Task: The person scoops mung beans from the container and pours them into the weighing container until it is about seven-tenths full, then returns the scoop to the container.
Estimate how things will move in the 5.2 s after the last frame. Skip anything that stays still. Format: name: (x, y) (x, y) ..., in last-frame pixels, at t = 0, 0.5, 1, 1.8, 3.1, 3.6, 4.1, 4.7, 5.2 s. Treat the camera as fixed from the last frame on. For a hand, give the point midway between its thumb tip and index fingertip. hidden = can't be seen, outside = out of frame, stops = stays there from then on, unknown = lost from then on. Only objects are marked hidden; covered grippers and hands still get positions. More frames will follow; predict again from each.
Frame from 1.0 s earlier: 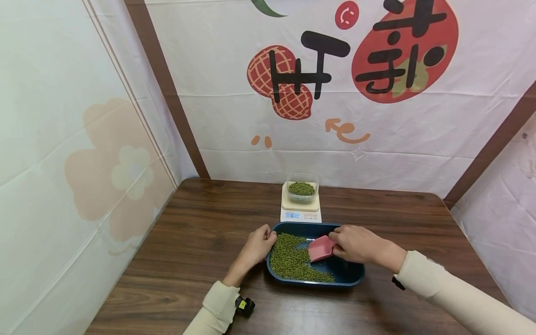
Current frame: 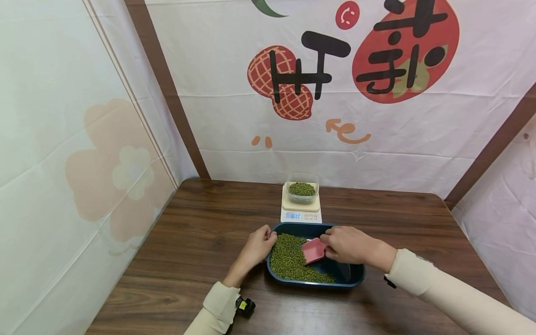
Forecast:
pink plastic scoop: (315, 250) (310, 252) (305, 254) (299, 257) (294, 261) (294, 261) (292, 261) (294, 256) (296, 252)
right hand: (315, 248) (310, 249) (306, 251) (298, 255) (292, 262) (292, 262) (293, 259) (297, 255) (300, 252)

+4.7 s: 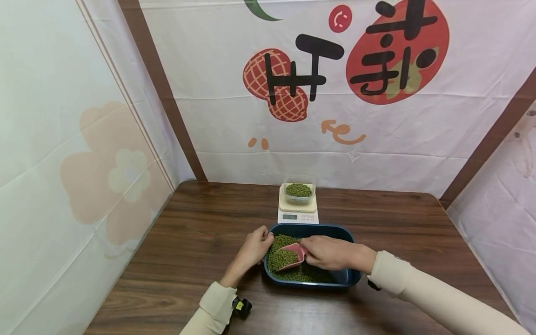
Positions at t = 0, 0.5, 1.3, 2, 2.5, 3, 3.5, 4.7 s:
pink plastic scoop: (291, 257) (293, 252) (297, 241) (300, 229) (302, 219) (305, 208) (306, 199) (312, 186)
right hand: (293, 255) (297, 252) (303, 242) (306, 231) (307, 221) (310, 211) (310, 203) (314, 190)

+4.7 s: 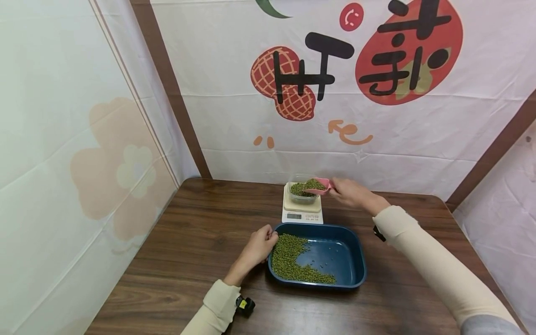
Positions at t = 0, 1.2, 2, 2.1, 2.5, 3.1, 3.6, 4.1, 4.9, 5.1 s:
pink plastic scoop: (317, 186) (319, 184) (319, 182) (319, 181) (321, 180) (322, 178) (323, 180) (324, 181) (321, 200) (321, 205)
right hand: (320, 190) (319, 186) (320, 183) (321, 183) (321, 182) (322, 178) (323, 180) (326, 184) (324, 202) (326, 207)

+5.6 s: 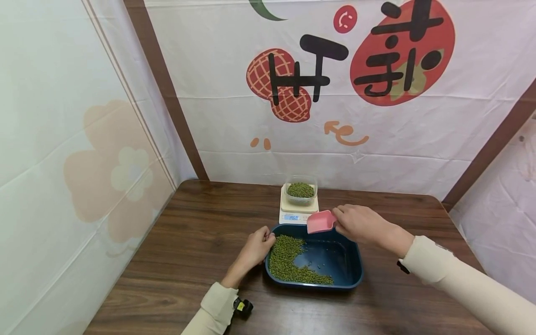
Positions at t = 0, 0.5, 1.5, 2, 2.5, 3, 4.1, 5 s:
pink plastic scoop: (321, 221) (325, 238) (338, 259) (339, 264) (333, 265) (326, 266) (314, 265) (302, 262)
right hand: (326, 223) (330, 238) (340, 255) (340, 261) (336, 264) (328, 264) (315, 264) (300, 261)

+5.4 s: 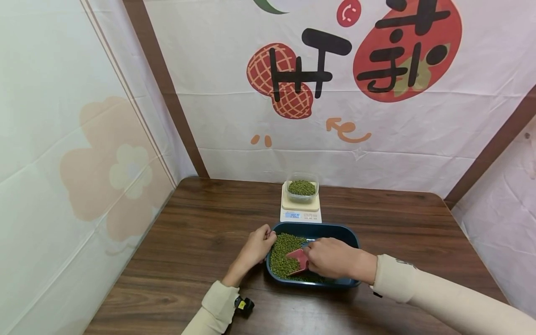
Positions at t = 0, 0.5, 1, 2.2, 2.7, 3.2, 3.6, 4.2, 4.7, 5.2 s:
pink plastic scoop: (299, 261) (293, 262) (293, 261) (292, 258) (293, 253) (296, 246) (299, 238) (302, 227) (304, 215) (306, 202)
right hand: (297, 260) (291, 262) (290, 262) (293, 260) (297, 255) (302, 248) (306, 241) (310, 231) (311, 219) (311, 208)

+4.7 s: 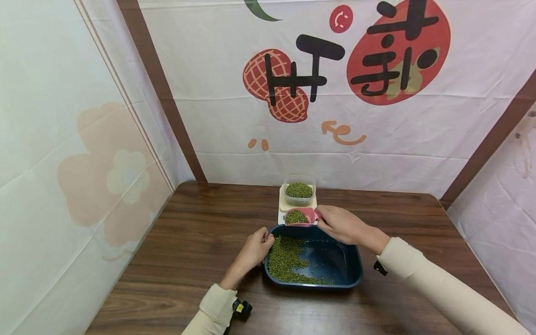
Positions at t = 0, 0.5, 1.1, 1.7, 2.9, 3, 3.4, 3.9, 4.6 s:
pink plastic scoop: (301, 217) (303, 204) (309, 195) (313, 188) (314, 185) stops
right hand: (308, 221) (308, 210) (312, 201) (316, 193) (315, 187) stops

